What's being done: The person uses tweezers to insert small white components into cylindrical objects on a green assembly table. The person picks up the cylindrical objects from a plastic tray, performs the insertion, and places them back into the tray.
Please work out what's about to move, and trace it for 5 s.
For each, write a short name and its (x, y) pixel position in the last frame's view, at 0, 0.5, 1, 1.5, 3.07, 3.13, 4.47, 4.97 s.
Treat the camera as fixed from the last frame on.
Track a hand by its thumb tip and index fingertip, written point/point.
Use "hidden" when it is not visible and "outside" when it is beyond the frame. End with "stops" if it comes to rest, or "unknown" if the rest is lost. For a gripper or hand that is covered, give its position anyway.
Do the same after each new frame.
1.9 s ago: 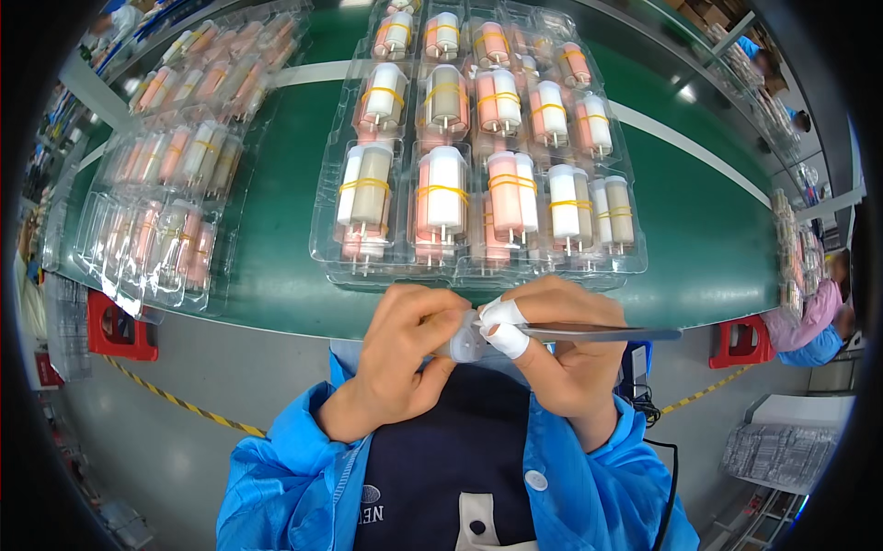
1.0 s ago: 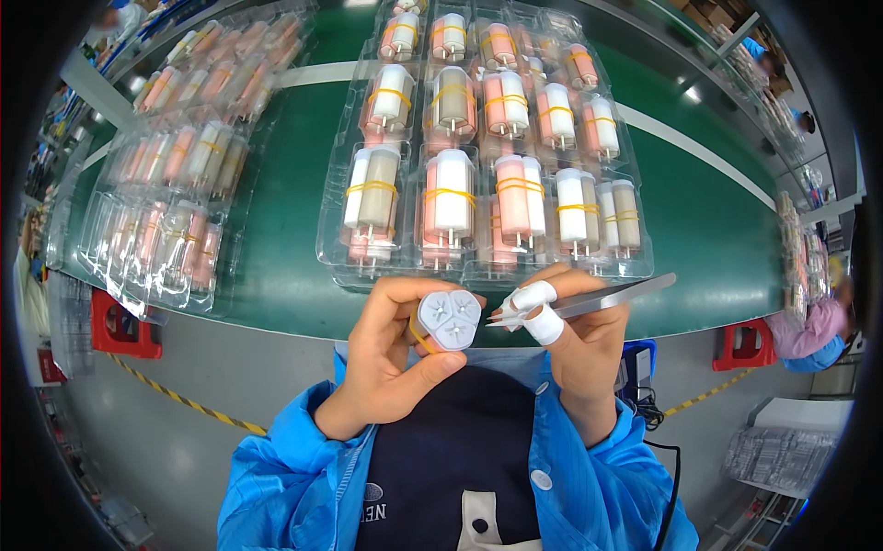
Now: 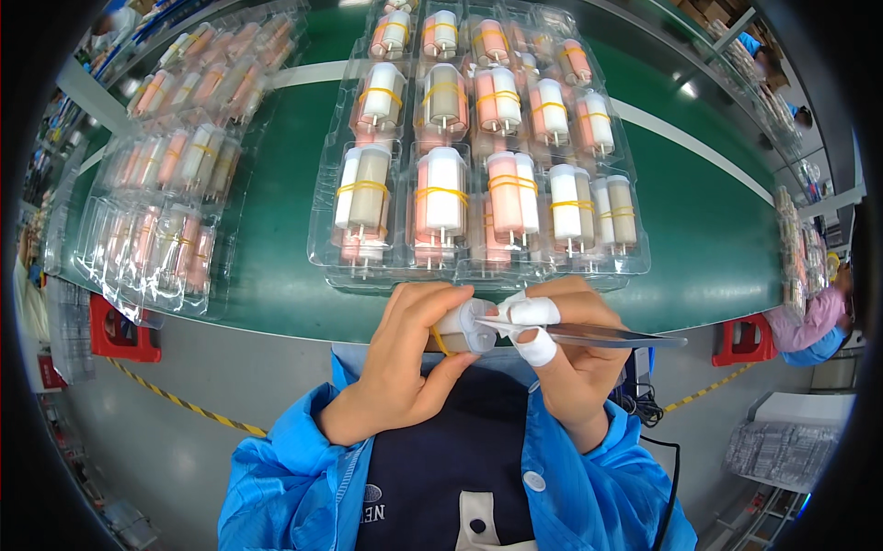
metal tweezers: (579, 333) (578, 326) (576, 319) (575, 315) (592, 305) (590, 307) (627, 320) (706, 276)
rubber-banded bundle of cylinders: (459, 329) (459, 329) (459, 328) (457, 327) (451, 321) (448, 320) (450, 318) outside
left hand: (470, 356)/(466, 289) (470, 352)/(466, 292) (466, 351)/(467, 293) (465, 349)/(462, 291) (449, 353)/(456, 281) (441, 348)/(457, 280) (433, 336)/(461, 273) outside

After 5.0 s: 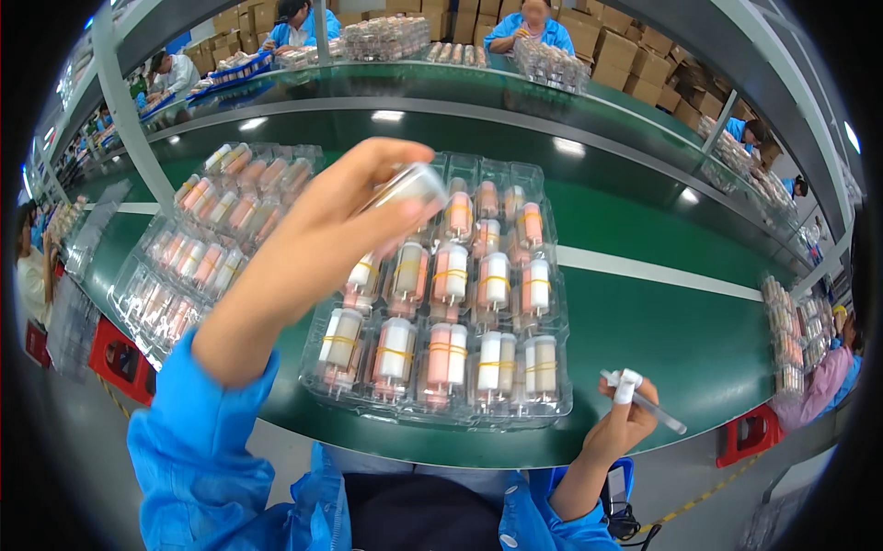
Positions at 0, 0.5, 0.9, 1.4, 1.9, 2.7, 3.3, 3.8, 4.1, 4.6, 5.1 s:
metal tweezers: (644, 402) (631, 405) (630, 401) (628, 400) (629, 393) (635, 401) (610, 400) (633, 477) (552, 479) (548, 444) (544, 437)
rubber-banded bundle of cylinders: (407, 196) (411, 172) stops
rubber-banded bundle of cylinders: (236, 160) (236, 160) (236, 160) (236, 160) (236, 160) (241, 152) (232, 288) (396, 461) (401, 472) (408, 453) (403, 448)
left hand: (420, 207)/(421, 168) (434, 173)/(418, 150) (456, 178)/(435, 161) (440, 170)/(416, 156) (323, 145)/(309, 140) (247, 161)/(237, 141) (272, 316)/(277, 217) (412, 486)/(413, 405) (410, 498)/(428, 415) (414, 482)/(436, 403) (407, 479)/(432, 400)
right hand: (624, 384)/(627, 376) (608, 388)/(611, 381) (606, 387)/(610, 379) (603, 386)/(608, 378) (610, 379)/(611, 374) (615, 386)/(619, 376) (580, 394)/(584, 390) (573, 469)/(594, 437) (470, 485)/(488, 452) (468, 454)/(475, 423) (465, 446)/(473, 421)

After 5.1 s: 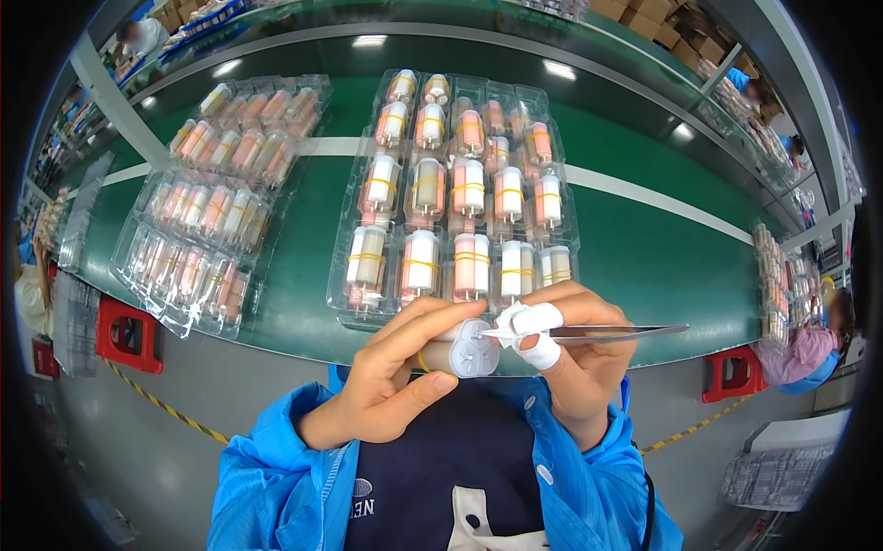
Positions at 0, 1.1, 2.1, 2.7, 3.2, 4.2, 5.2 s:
metal tweezers: (585, 332) (595, 314) (554, 339) (555, 330) (552, 333) (549, 328) (546, 336)
rubber-banded bundle of cylinders: (459, 350) (444, 336) (445, 329) (449, 332) (441, 334) (440, 334) (433, 339)
left hand: (460, 382)/(478, 302) (460, 366)/(445, 298) (452, 354)/(455, 295) (449, 348)/(462, 301) (450, 354)/(447, 303) (446, 350)/(444, 305) (445, 350)/(433, 308)
right hand: (515, 343)/(522, 318) (543, 322)/(552, 291) (489, 344)/(493, 318) (483, 338)/(478, 320) (491, 340)/(498, 309) (484, 330)/(487, 310) (477, 336)/(483, 311)

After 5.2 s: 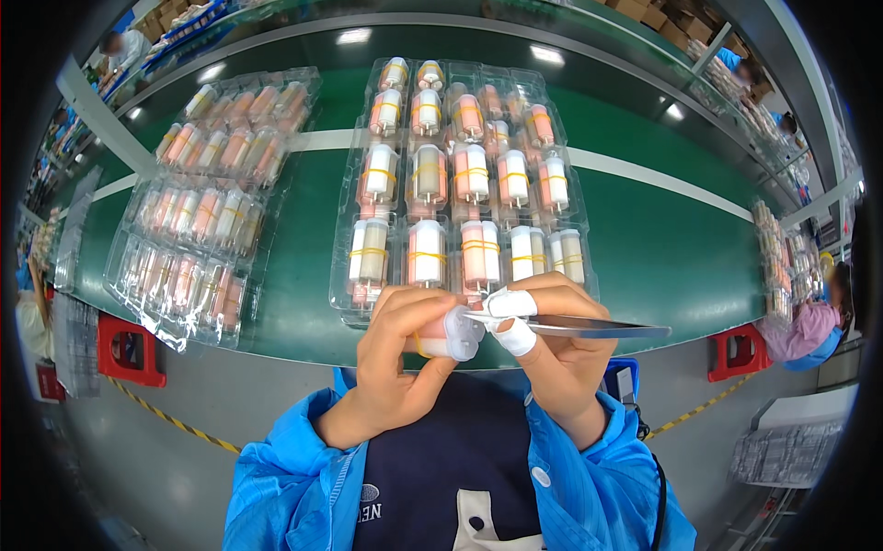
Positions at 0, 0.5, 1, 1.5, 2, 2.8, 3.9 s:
metal tweezers: (568, 325) (567, 323) (562, 325) (562, 325) (563, 294) (570, 304) (563, 318)
left hand: (459, 346)/(444, 302) (450, 345)/(451, 306) (447, 340)/(443, 303) (446, 340)/(449, 302) (447, 343)/(460, 308) (445, 357)/(438, 291) (465, 370)/(456, 302)
right hand: (495, 329)/(500, 303) (499, 328)/(502, 302) (489, 327)/(492, 305) (490, 326)/(491, 305) (494, 315)/(485, 302) (512, 320)/(523, 290) (500, 330)/(512, 303)

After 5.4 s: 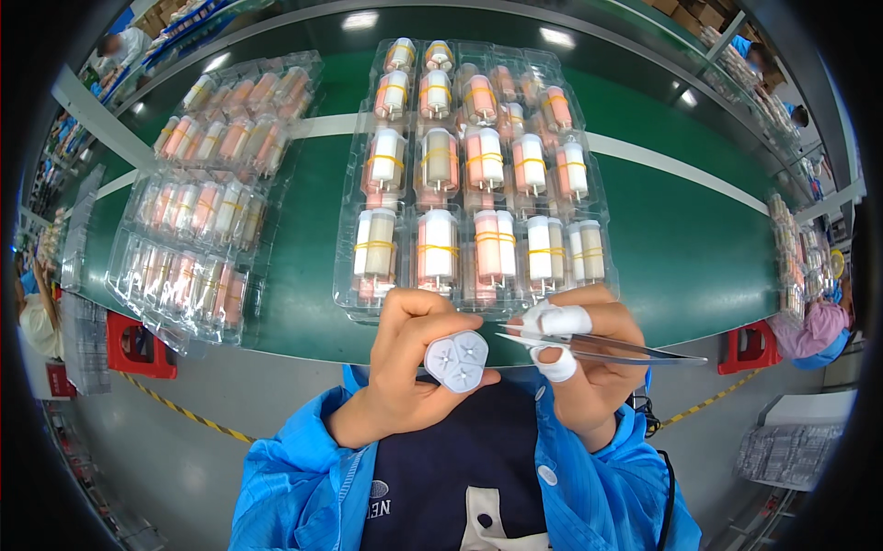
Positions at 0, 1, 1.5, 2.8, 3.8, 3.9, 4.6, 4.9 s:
metal tweezers: (602, 349) (580, 350) (574, 343) (583, 321) (575, 358) (575, 357) (569, 341) (568, 339)
rubber-banded bundle of cylinders: (455, 360) (469, 348) (467, 343) (457, 347) (470, 339) (470, 339) (469, 331) (467, 333)
left hand: (494, 373)/(470, 317) (479, 366)/(476, 301) (477, 361)/(470, 297) (480, 370)/(467, 311) (464, 359)/(470, 302) (463, 359)/(471, 302) (458, 354)/(464, 298) (455, 351)/(463, 298)
right hand: (529, 352)/(548, 316) (505, 352)/(514, 321) (501, 340)/(506, 316) (516, 335)/(521, 310) (498, 354)/(507, 324) (498, 353)/(505, 323) (496, 340)/(502, 318) (488, 339)/(489, 319)

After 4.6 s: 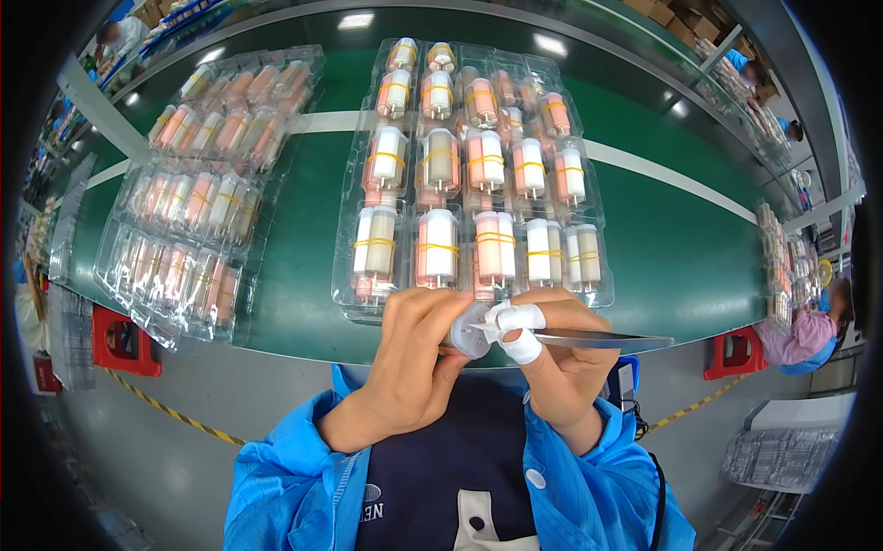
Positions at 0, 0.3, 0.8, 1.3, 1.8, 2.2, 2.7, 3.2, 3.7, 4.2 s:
metal tweezers: (573, 339) (572, 338) (572, 343) (567, 342) (677, 302) (657, 264) (647, 268) (641, 260) stops
rubber-banded bundle of cylinders: (469, 331) (467, 332) (464, 327) (465, 329) (437, 312) (472, 44) (473, 49) (474, 54) stops
left hand: (457, 354)/(468, 296) (454, 351)/(466, 296) (461, 351)/(459, 288) (458, 354)/(462, 294) (445, 340)/(449, 259) (487, 66)/(479, 35) (505, 65)/(481, 38) (499, 58)/(477, 35) (213, 90)/(196, 89) (168, 127)/(162, 129)
right hand: (501, 338)/(507, 316) (493, 338)/(494, 317) (498, 338)/(503, 310) (493, 337)/(497, 315) (625, 287)/(631, 267) (633, 243)/(635, 237) (614, 248)/(621, 242) (612, 243)/(617, 234) (611, 246)/(616, 238) (618, 243)/(628, 232)

